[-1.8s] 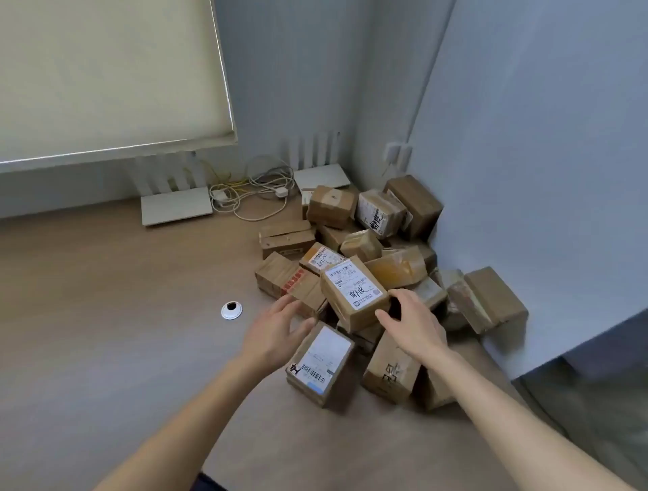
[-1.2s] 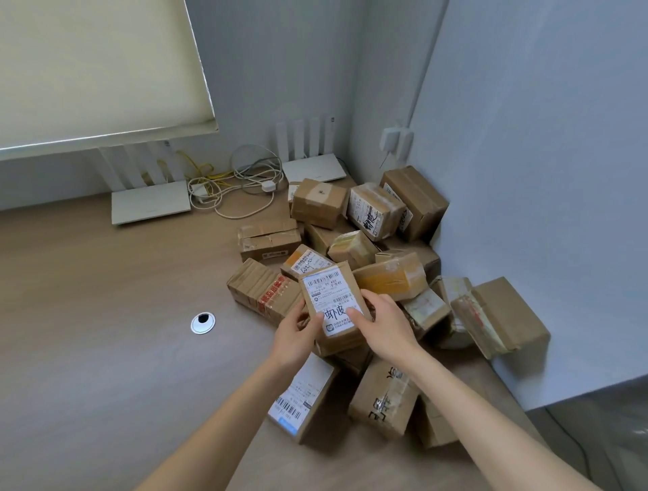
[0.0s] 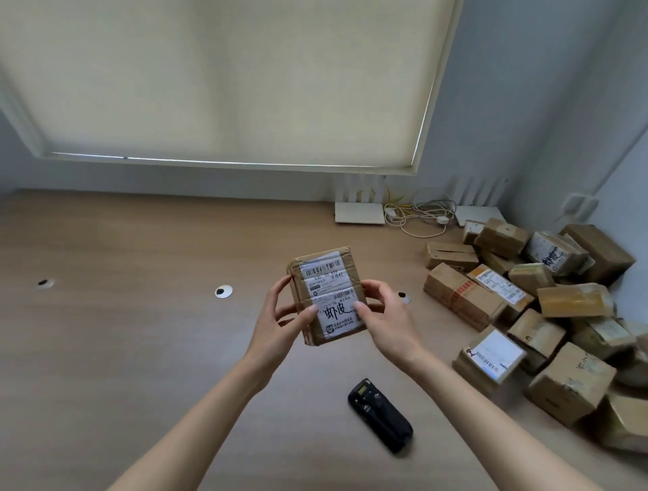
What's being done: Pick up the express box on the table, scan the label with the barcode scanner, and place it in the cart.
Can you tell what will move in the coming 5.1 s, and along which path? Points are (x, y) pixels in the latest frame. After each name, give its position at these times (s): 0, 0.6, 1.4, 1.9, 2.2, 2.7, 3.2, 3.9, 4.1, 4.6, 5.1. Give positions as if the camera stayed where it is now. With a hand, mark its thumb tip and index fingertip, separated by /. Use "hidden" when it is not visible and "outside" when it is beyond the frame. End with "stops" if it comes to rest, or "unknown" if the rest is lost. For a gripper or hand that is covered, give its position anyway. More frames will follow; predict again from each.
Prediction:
cardboard box with white label and handwritten characters: (328, 296) (308, 378) (306, 360) (270, 305) (242, 290) (215, 290) (123, 320) hidden hidden hidden hidden
black handheld barcode scanner: (381, 415) (368, 403) (374, 366) (369, 318) (343, 306) (304, 313) (164, 365) hidden hidden hidden hidden
left hand: (320, 309)/(295, 274) (299, 393)/(275, 354) (298, 370)/(270, 333) (266, 320)/(223, 275) (242, 307)/(187, 259) (218, 307)/(154, 259) (109, 341)/(29, 293) unknown
right hand: (356, 302)/(358, 283) (356, 424)/(380, 386) (369, 387)/(378, 353) (350, 331)/(367, 293) (324, 317)/(346, 280) (290, 322)/(323, 292) (162, 366)/(248, 336) unknown

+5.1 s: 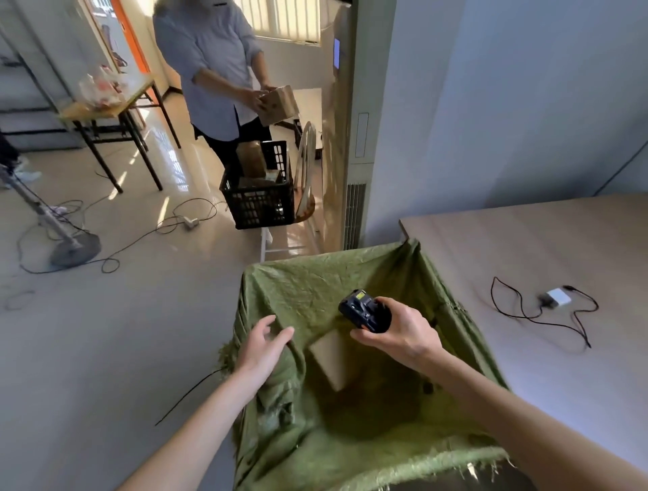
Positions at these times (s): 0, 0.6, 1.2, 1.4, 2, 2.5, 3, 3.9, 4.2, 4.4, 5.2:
black handheld barcode scanner: (366, 312) outside hidden hidden hidden hidden hidden hidden hidden hidden hidden
left hand: (293, 326)/(278, 316) (560, 347)/(535, 314) unknown
right hand: (351, 331)/(368, 304) outside unknown

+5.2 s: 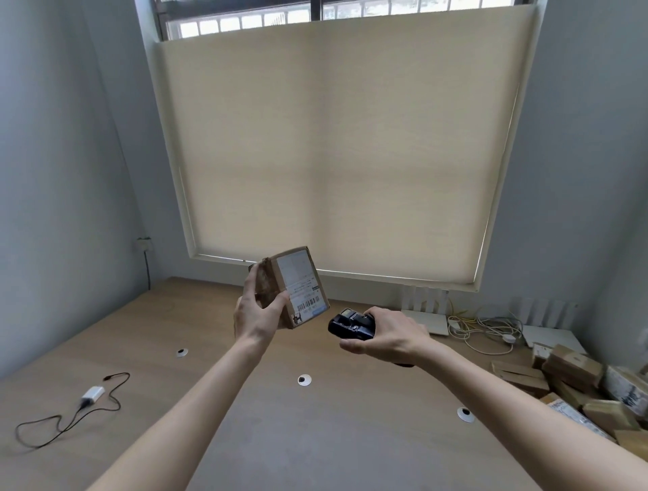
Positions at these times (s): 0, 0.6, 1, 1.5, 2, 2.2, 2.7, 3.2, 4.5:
black handheld barcode scanner: (353, 326) (173, 355) outside outside outside outside outside (317, 383) outside
cardboard box with white and blue label: (293, 288) (165, 366) outside outside outside outside outside hidden hidden
left hand: (286, 290)/(256, 261) (106, 372)/(106, 374) outside outside outside outside outside (235, 382)/(234, 348) outside/(644, 489)
right hand: (341, 339)/(364, 327) (149, 381)/(170, 353) outside outside outside outside outside (285, 398)/(325, 375) outside

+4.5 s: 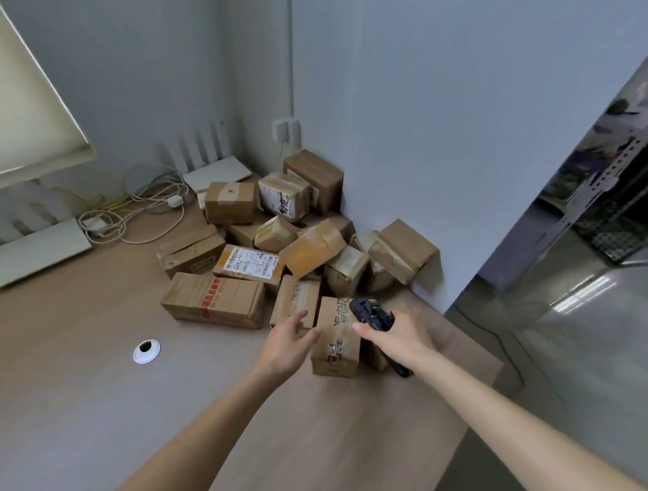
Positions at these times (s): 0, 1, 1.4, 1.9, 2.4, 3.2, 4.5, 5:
black handheld barcode scanner: (376, 321) (401, 306) (428, 340) hidden hidden hidden hidden outside
cardboard box with black-printed tape: (337, 336) (346, 315) (327, 330) outside hidden outside hidden outside
left hand: (320, 326)/(306, 309) (326, 288)/(318, 282) (296, 348)/(270, 315) unknown
right hand: (351, 322)/(370, 330) (377, 284)/(379, 292) (374, 311)/(390, 338) unknown

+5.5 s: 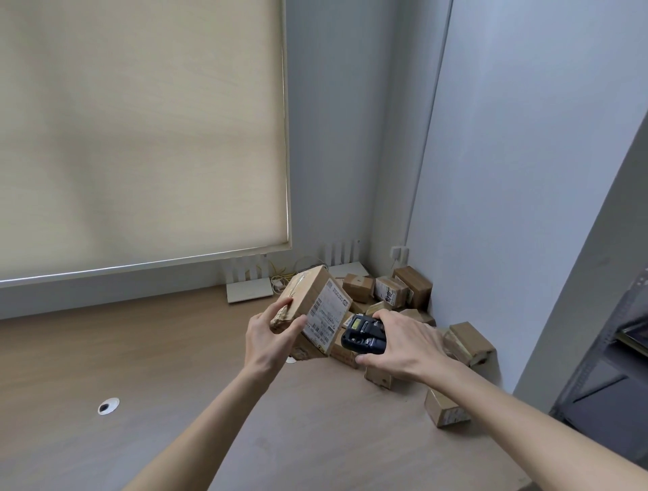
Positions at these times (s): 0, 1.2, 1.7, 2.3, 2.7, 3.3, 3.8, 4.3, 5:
black handheld barcode scanner: (366, 335) hidden hidden hidden hidden hidden (45, 425) (450, 362) (486, 363)

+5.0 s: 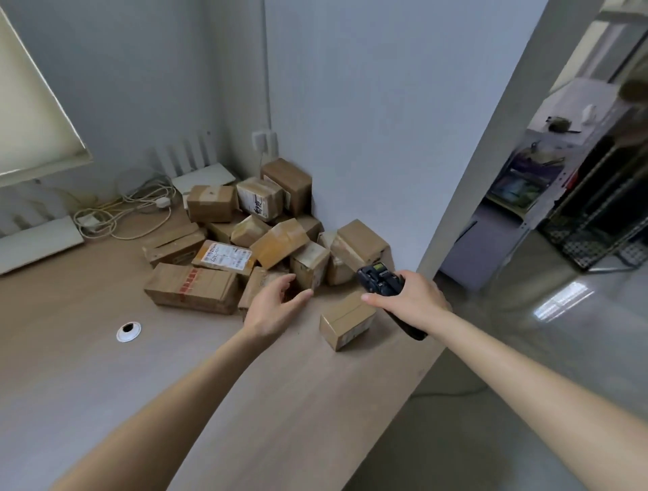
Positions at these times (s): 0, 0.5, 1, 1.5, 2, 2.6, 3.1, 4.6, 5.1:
black handheld barcode scanner: (384, 285) (379, 313) (387, 275) (339, 176) (87, 190) outside outside hidden hidden
small plain cardboard box with side label: (347, 321) (348, 314) (350, 281) (285, 200) outside outside hidden hidden hidden
left hand: (312, 289)/(294, 273) (341, 329)/(329, 316) (335, 286)/(337, 274) (251, 178)/(236, 185) outside unknown
right hand: (359, 293)/(385, 281) (363, 319)/(371, 311) (370, 275)/(371, 272) (311, 176)/(316, 186) (4, 235)/(76, 181) outside outside unknown

